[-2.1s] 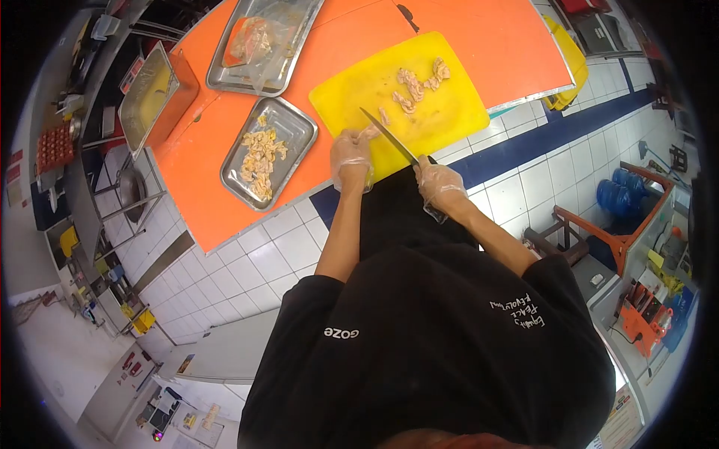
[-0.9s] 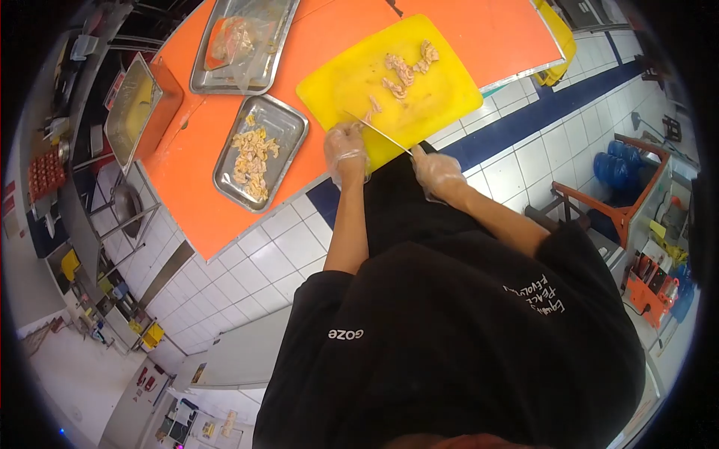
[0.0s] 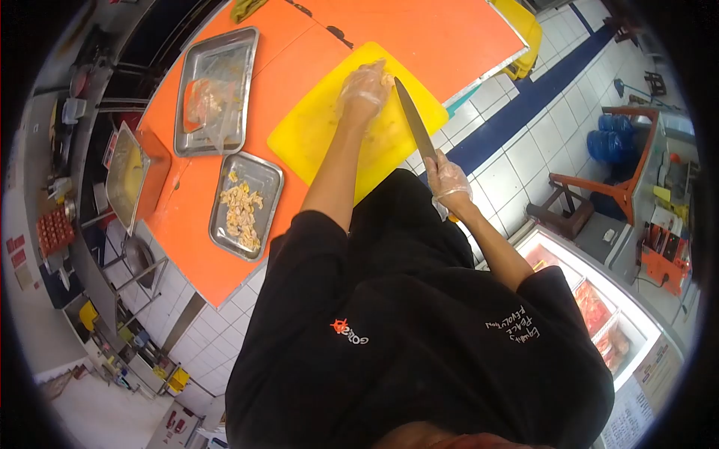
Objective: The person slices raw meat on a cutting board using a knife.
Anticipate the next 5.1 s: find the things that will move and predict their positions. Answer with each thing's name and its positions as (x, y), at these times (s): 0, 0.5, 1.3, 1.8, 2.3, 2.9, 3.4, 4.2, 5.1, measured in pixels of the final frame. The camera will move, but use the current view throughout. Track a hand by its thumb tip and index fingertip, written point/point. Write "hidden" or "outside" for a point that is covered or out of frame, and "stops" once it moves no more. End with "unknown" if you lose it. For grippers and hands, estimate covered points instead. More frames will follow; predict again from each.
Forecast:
kitchen knife with yellow handle: (420, 135) (407, 137) (371, 139) (382, 131) (376, 139) (344, 143) (375, 160) (379, 136) (349, 158)
larger piece of raw meat: (380, 76) (336, 102) (330, 155) (342, 145) (337, 153) (335, 149) (335, 153) (330, 143) (335, 152)
pile of sliced raw meat: (382, 85) (357, 112) stops
left hand: (383, 76)/(381, 67) (347, 95)/(343, 99) (332, 156)/(340, 161) (341, 139)/(318, 135) (323, 156)/(309, 151) (343, 158)/(340, 150) (340, 154)/(332, 153) (336, 135)/(335, 144) (338, 163)/(335, 157)
right hand: (428, 159)/(436, 153) (421, 164)/(427, 159) (395, 159)/(400, 156) (402, 158)/(409, 150) (399, 160)/(407, 158) (370, 160)/(372, 154) (401, 181)/(406, 175) (400, 159)/(405, 157) (376, 176)/(382, 172)

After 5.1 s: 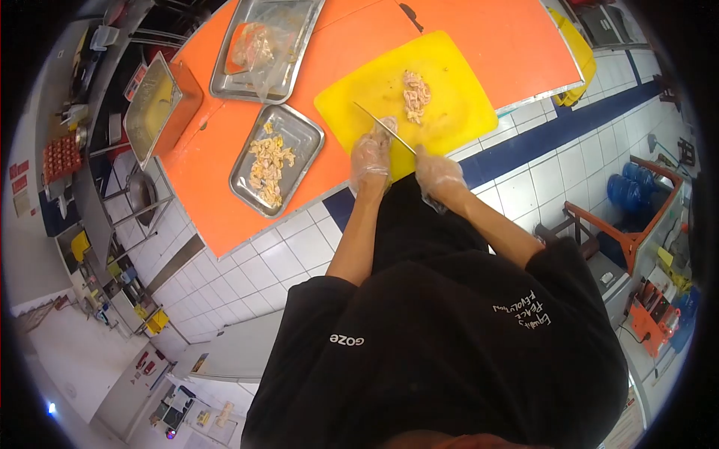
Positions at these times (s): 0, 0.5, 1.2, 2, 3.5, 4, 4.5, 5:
kitchen knife with yellow handle: (397, 137) (410, 149) (399, 116) (386, 118) (405, 99) (397, 150) (369, 131) (416, 136)
larger piece of raw meat: (384, 128) (386, 135) (381, 138) stops
left hand: (385, 139)/(383, 133) (384, 139)/(379, 137) (378, 155)/(376, 152) (376, 154)/(372, 140) (375, 151)/(373, 142) (379, 157)/(377, 156) (375, 155)/(373, 152) (378, 150)/(369, 152)
right hand: (419, 162)/(424, 159) (430, 173)/(435, 169) (413, 143)/(421, 138) (407, 144)/(410, 141) (424, 125)/(428, 118) (422, 174)/(426, 168) (397, 153)/(399, 146) (436, 164)/(443, 160)

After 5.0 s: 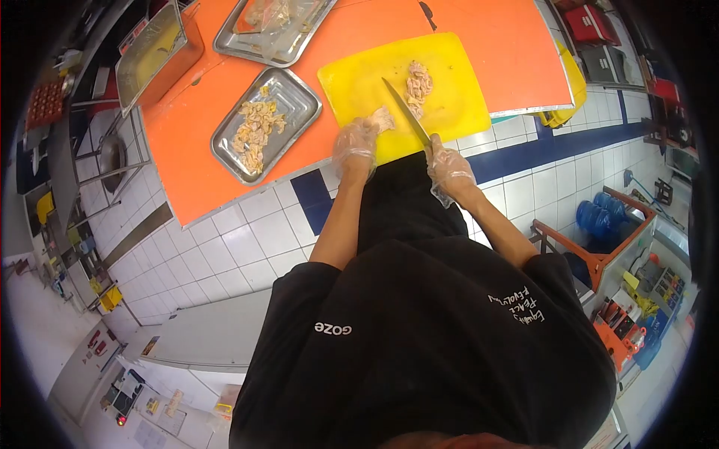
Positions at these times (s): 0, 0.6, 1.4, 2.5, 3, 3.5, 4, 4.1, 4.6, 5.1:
kitchen knife with yellow handle: (413, 121) (388, 129) (400, 140) (413, 102) (399, 125) (377, 125) (394, 143) (387, 136) (400, 142) (445, 82)
left hand: (374, 129)/(364, 130) (378, 135)/(375, 131) (375, 131)/(374, 129) (365, 125)/(357, 124) (362, 125)/(356, 126) (365, 129)/(360, 127) (363, 124)/(360, 125) (365, 128)/(362, 129) (356, 128)/(354, 129) (406, 114)/(389, 100)
right hand: (429, 150)/(436, 149) (411, 160)/(412, 156) (423, 170)/(425, 165) (431, 130)/(431, 123) (419, 150)/(421, 151) (398, 156)/(400, 151) (418, 172)/(419, 167) (415, 166)/(416, 161) (431, 169)/(430, 160) (461, 105)/(465, 105)

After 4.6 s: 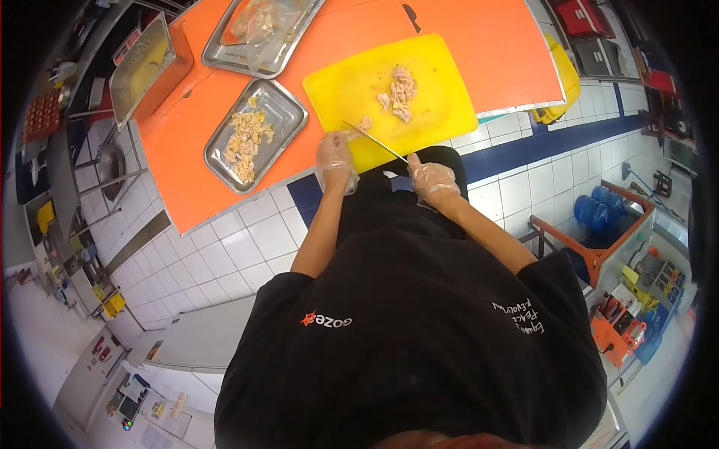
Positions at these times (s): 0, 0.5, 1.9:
kitchen knife with yellow handle: (385, 147) (429, 85) (314, 108)
pile of sliced raw meat: (401, 92) (401, 92) (263, 104)
left hand: (342, 135)/(340, 136) (390, 120)/(373, 106) (273, 94)/(265, 97)
right hand: (417, 173)/(417, 164) (445, 108)/(450, 107) (337, 125)/(344, 115)

